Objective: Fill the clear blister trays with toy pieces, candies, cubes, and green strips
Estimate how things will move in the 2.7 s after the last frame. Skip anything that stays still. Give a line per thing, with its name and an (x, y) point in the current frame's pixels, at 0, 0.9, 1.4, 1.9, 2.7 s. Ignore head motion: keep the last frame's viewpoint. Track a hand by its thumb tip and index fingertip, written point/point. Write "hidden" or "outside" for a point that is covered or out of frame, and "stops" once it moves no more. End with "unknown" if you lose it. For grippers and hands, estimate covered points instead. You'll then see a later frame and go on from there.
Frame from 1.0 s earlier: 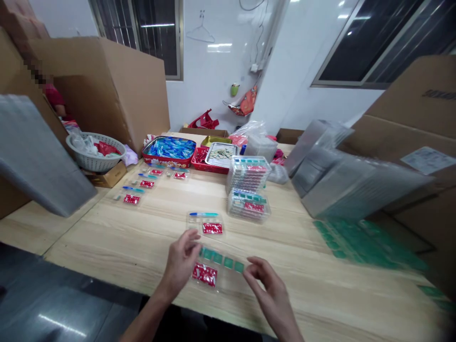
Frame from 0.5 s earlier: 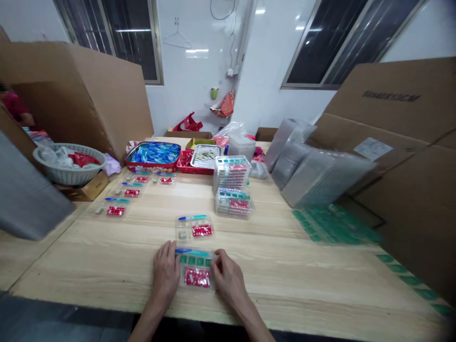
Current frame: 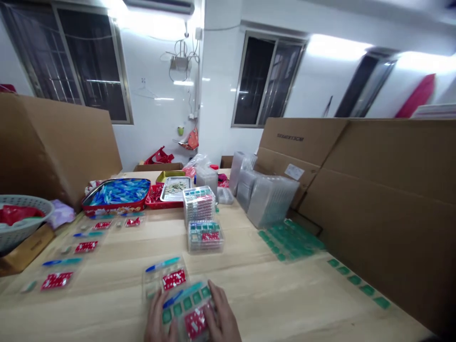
clear blister tray with red candies: (190, 314) (205, 232) stops
clear blister tray with red candies: (165, 278) hidden hidden hidden (204, 229)
clear lid with green strip: (187, 303) (204, 226) stops
clear lid with green strip: hidden (309, 242) (309, 241) (247, 267) (165, 299)
right hand: (210, 305)/(208, 281) (309, 251)/(309, 234) (326, 257)/(315, 238) (277, 284)/(261, 264) (190, 314)/(191, 302)

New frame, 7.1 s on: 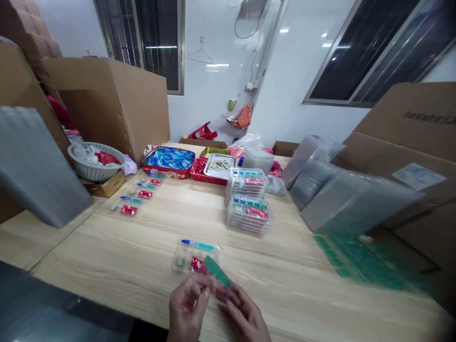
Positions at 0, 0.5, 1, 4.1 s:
clear blister tray with red candies: (195, 258) (197, 260) (208, 258) (250, 208)
clear lid with green strip: (218, 273) (196, 247) (210, 247) (251, 202)
left hand: (204, 288)/(201, 303) (177, 253)/(178, 244) (191, 258)/(188, 246) (203, 276)/(199, 267)
right hand: (231, 301)/(225, 284) (215, 255)/(216, 253) (229, 261)/(229, 246) (241, 313)/(238, 282)

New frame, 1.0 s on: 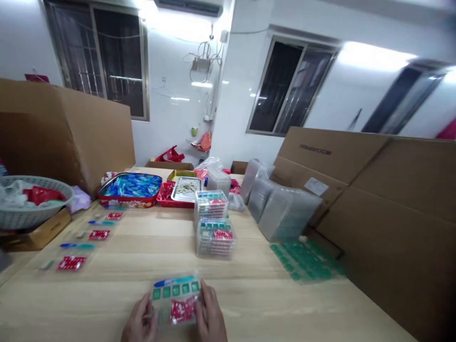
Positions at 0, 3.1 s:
clear blister tray with red candies: (176, 303) (211, 235)
clear lid with green strip: (176, 290) (211, 228)
left hand: (155, 309)/(153, 294) (167, 334)/(163, 321)
right hand: (198, 300)/(197, 280) outside/(206, 327)

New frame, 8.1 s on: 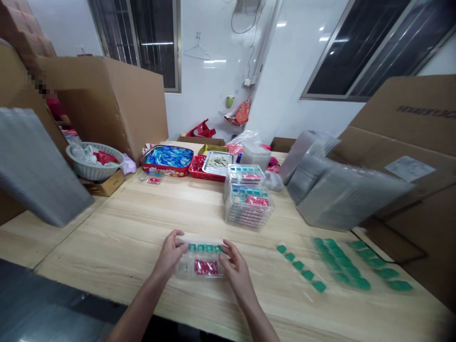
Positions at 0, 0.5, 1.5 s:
clear blister tray with red candies: (201, 263) (199, 262) (224, 242)
clear lid with green strip: (204, 249) (202, 252) (222, 234)
left hand: (191, 244)/(184, 236) (185, 244)/(184, 234) (200, 237)/(200, 234)
right hand: (220, 254)/(222, 241) (217, 260)/(216, 247) (247, 248)/(246, 234)

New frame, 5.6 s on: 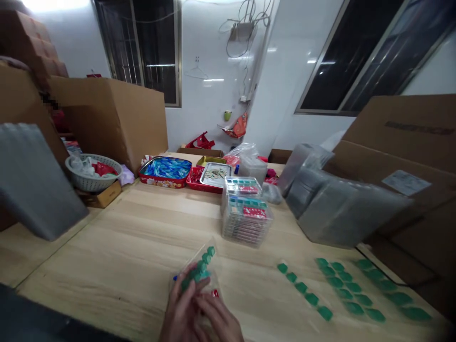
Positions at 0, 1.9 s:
clear blister tray with red candies: (198, 288) (233, 246)
clear lid with green strip: (199, 268) (233, 237)
right hand: (206, 313)/(204, 294) (262, 256)/(263, 241)

